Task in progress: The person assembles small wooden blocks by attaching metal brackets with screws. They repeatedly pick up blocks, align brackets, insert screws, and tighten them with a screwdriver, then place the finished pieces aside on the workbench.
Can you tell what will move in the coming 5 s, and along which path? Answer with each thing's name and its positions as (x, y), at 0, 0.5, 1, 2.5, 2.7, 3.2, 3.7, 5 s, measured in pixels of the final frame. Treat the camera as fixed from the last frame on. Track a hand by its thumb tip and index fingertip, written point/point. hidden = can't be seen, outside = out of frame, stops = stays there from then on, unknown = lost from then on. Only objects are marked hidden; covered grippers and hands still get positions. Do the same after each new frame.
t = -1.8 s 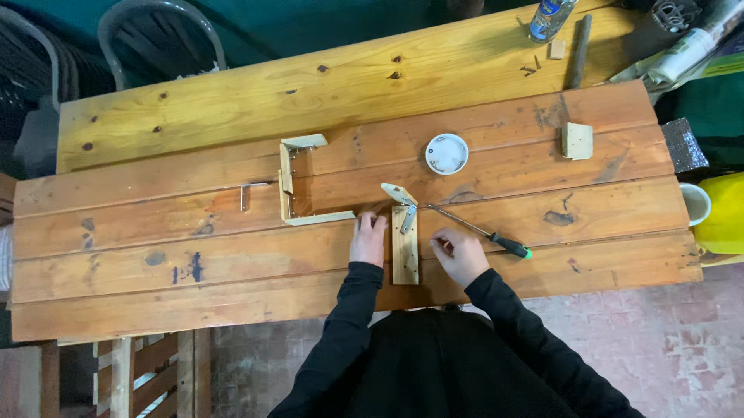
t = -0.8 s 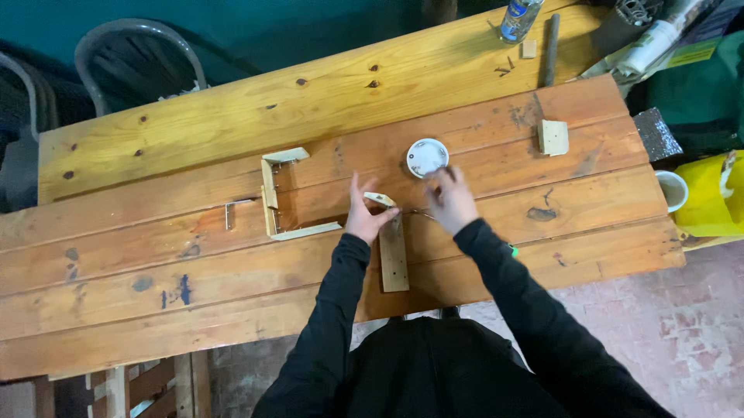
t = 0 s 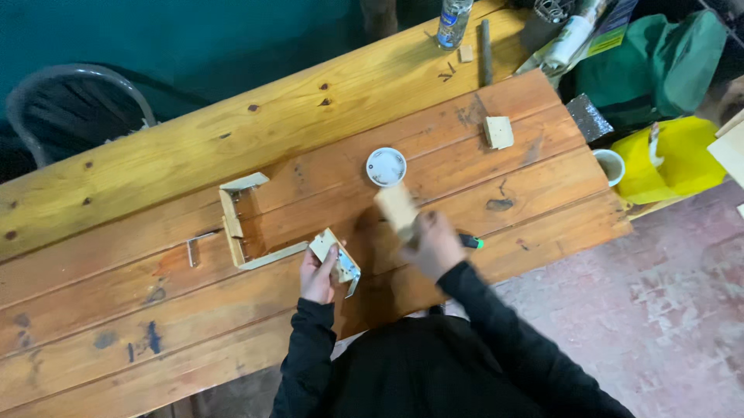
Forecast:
screwdriver with black and green handle: (464, 240) (464, 240) (464, 240) (395, 229) (332, 244) (193, 302) (159, 319) hidden
long wooden slat with holes: (400, 215) (468, 138) stops
short wooden slat with holes: (332, 254) (356, 265) (359, 267) (363, 251) (361, 251) (359, 248) stops
metal L-bracket: (350, 272) (372, 280) (379, 275) (376, 255) (375, 255) (378, 252) stops
left hand: (338, 248)/(327, 236) (362, 257)/(348, 243) (360, 258)/(343, 243) (362, 244)/(355, 225) (363, 250)/(358, 226) (368, 248)/(367, 222) (366, 248)/(365, 222) (370, 250)/(366, 243)
right hand: (404, 248)/(419, 225) (465, 156)/(480, 157) (494, 134)/(514, 114) (448, 259)/(447, 233) (438, 245)/(438, 227) (375, 233)/(388, 217) (365, 237)/(379, 225) (345, 245)/(348, 239)

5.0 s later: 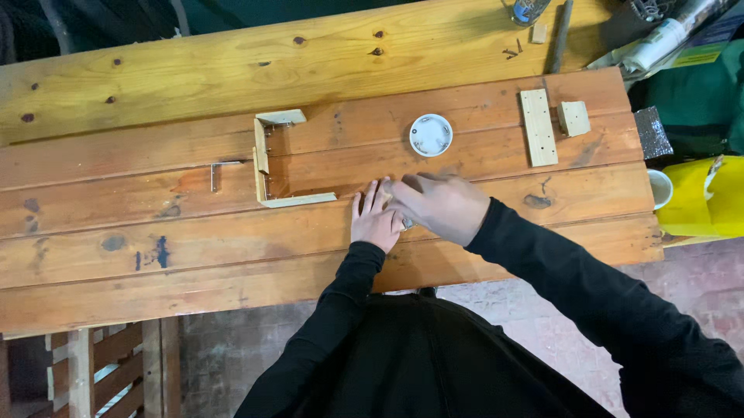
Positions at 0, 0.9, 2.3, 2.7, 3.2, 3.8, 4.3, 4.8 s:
screwdriver with black and green handle: hidden hidden (491, 176) (556, 204) (472, 199) (423, 189) (404, 191) (405, 189)
short wooden slat with holes: (395, 209) (395, 208) (406, 212) (418, 211) (408, 215) stops
metal L-bracket: (408, 222) (406, 221) (400, 216) (397, 211) (399, 201) (399, 194) (398, 196) hidden
left hand: (403, 214)/(398, 207) (401, 209)/(401, 198) (410, 189)/(410, 181) (410, 157)/(438, 140) (404, 228)/(392, 204) (400, 208)/(394, 196) (397, 205)/(395, 193) (400, 208)/(393, 206)
right hand: (398, 201)/(403, 195) (416, 208)/(407, 195) (500, 181)/(503, 172) (551, 208)/(574, 192) (457, 202)/(471, 183) (412, 193)/(418, 179) (412, 184)/(424, 184) (409, 198)/(406, 196)

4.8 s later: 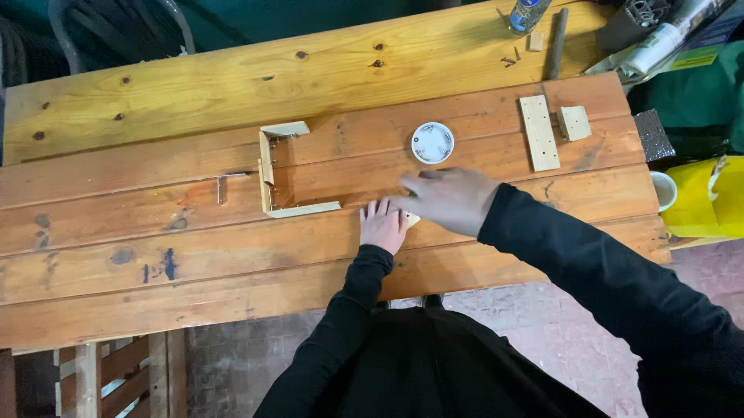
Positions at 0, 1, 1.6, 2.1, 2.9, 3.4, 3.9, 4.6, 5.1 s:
screwdriver with black and green handle: (408, 195) (409, 191) (410, 194) (413, 195) (441, 195) (497, 223) (482, 224) stops
short wooden slat with holes: (408, 219) (408, 217) (406, 220) (406, 221) (406, 221) (398, 221) (401, 217) (390, 217) (381, 218)
metal L-bracket: hidden hidden hidden hidden (410, 202) (404, 209) (407, 201) (207, 199) (215, 187)
left hand: (404, 215)/(396, 213) (403, 214)/(397, 203) (408, 212)/(401, 209) (407, 214)/(405, 204) (410, 212)/(408, 204) (425, 150)/(426, 143) (395, 213)/(395, 191) (214, 215)/(205, 210) (220, 194)/(207, 196)
right hand: (413, 204)/(410, 202) (421, 206)/(403, 196) (421, 204)/(409, 198) (422, 204)/(408, 196) (472, 205)/(454, 199) (517, 242)/(530, 230) (419, 210)/(433, 185) (221, 194)/(221, 191) (226, 174)/(217, 172)

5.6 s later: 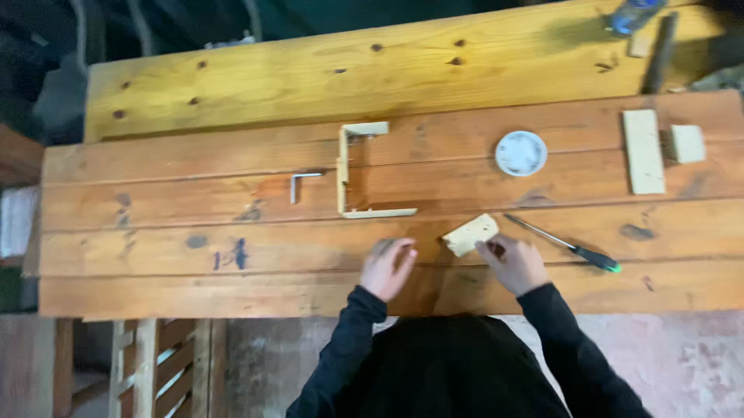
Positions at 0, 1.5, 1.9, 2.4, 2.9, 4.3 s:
screwdriver with black and green handle: (570, 246) (570, 246) (570, 246) (570, 246) (570, 246) (548, 234)
short wooden slat with holes: (470, 235) (664, 150) (657, 150) (667, 155) stops
wooden corner piece with bracket: (358, 130) (358, 130) (358, 130) (358, 130) (361, 133) (463, 211)
left hand: (416, 251)/(414, 242) (491, 273)/(483, 242) (493, 275)/(483, 246) (444, 222)/(436, 215) (354, 149)/(345, 147) (476, 238)/(475, 227)
right hand: (480, 248)/(487, 244) (643, 169)/(673, 169) (637, 168)/(670, 168) (567, 148)/(583, 139) (390, 134)/(379, 122) (546, 233)/(560, 214)

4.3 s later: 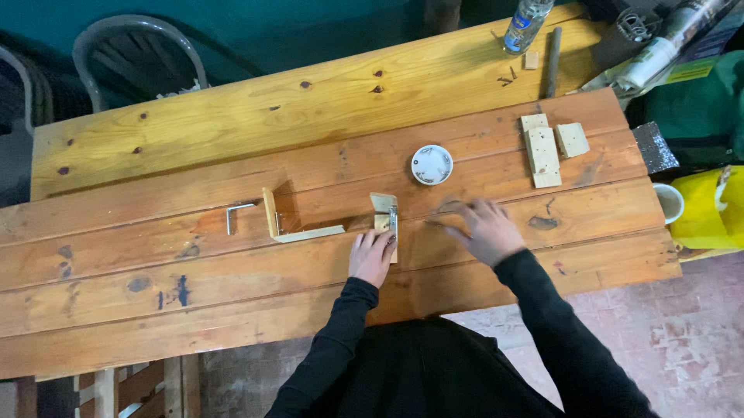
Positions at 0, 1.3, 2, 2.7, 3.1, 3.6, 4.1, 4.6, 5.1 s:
screwdriver with black and green handle: (467, 232) (410, 222) (402, 224) (386, 232) (387, 230) (391, 226) (394, 226) (451, 219) (464, 237)
right hand: (446, 230)/(456, 212) (406, 222)/(413, 213) (400, 227)/(399, 209) (392, 229)/(385, 222) (402, 234)/(387, 225) (399, 231)/(389, 225) (400, 234)/(391, 223) (455, 225)/(456, 218) (469, 250)/(477, 240)

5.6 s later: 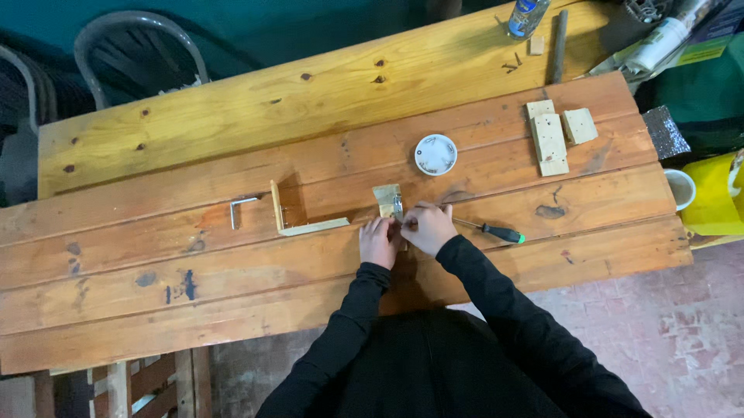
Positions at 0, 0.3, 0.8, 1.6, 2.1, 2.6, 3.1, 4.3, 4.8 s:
screwdriver with black and green handle: (478, 226) (478, 226) (476, 226) (420, 209) (416, 213) (415, 194) (391, 209) stops
right hand: (403, 230)/(407, 227) (413, 209)/(418, 204) (485, 253)/(496, 215) (416, 213)/(423, 202) (417, 218)/(425, 206) (405, 192)/(433, 194) (410, 196)/(412, 198) (386, 216)/(393, 202) (391, 216)/(388, 201)

